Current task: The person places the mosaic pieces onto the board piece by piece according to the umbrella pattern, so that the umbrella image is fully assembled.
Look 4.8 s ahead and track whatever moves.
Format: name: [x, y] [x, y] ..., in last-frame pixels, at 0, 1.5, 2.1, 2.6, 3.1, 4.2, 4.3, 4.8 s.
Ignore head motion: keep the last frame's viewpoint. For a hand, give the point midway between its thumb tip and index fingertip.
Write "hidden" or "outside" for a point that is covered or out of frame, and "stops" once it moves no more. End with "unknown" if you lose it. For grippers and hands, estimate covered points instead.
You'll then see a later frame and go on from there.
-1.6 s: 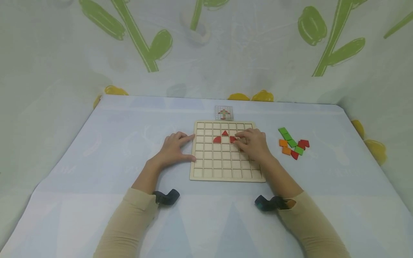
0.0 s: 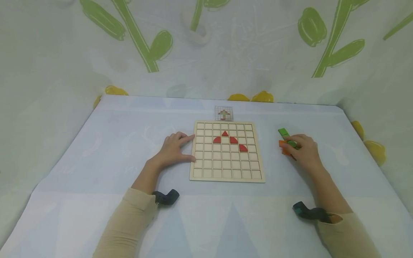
red quarter-circle tile: hidden [307, 146] [308, 149] [306, 150] [298, 149] [273, 146] [272, 145] [263, 140]
right hand: [284, 142] [307, 146] [310, 151] [309, 152] [300, 151] [277, 147] [276, 147] [266, 142]

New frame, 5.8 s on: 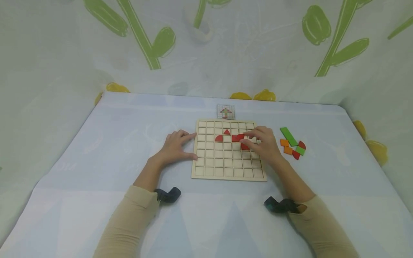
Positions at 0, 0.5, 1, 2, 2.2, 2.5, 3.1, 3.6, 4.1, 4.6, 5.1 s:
red quarter-circle tile: [239, 137] [227, 138] [216, 141] [211, 146] stops
right hand: [241, 139] [228, 141] [217, 144] [211, 147] [210, 147] [210, 146] [213, 145] [221, 145] [230, 146] [244, 148] [264, 150]

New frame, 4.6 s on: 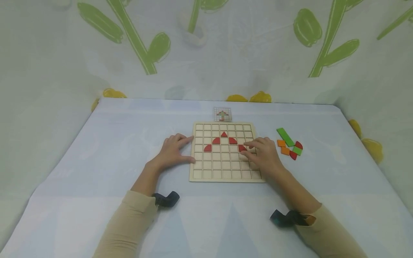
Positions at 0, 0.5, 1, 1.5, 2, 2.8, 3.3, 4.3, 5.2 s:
red quarter-circle tile: [293, 156] [293, 156] [293, 156] [293, 156] [291, 155] [284, 154] [275, 154] [249, 154] [224, 165]
right hand: [242, 150] [262, 151] [280, 153] [291, 154] [290, 157] [286, 157] [276, 157] [249, 158] [224, 169]

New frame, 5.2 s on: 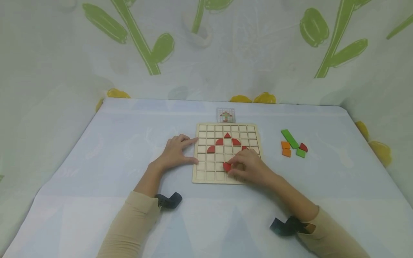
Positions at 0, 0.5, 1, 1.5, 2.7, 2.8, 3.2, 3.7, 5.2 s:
red quarter-circle tile: [227, 167] [221, 174] stops
right hand: [227, 170] [221, 177] [220, 178] [223, 175] [244, 161] [246, 160] [257, 156] [276, 153] [305, 149]

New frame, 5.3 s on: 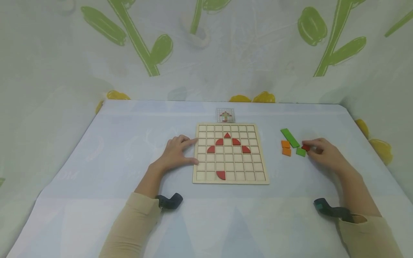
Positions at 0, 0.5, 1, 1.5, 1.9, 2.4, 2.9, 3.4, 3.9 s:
red quarter-circle tile: [306, 148] [305, 149] [304, 151] [301, 151] [293, 151] [281, 154] [270, 158] [259, 162] [247, 168]
right hand: [306, 148] [304, 151] [303, 152] [301, 153] [292, 153] [280, 156] [269, 160] [257, 165] [244, 171]

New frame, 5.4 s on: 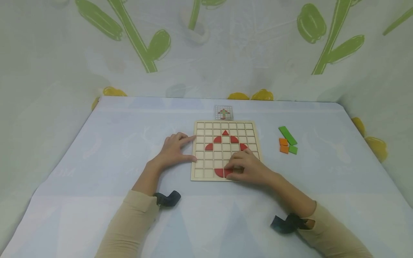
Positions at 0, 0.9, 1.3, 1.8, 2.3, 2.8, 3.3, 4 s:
orange square tile: [284, 149] [284, 149] [284, 149] [284, 149] [284, 149] [284, 149] [282, 149] [275, 149]
right hand: [225, 175] [237, 166] [249, 161] [264, 156] [275, 152] [283, 150] [283, 151] [275, 149]

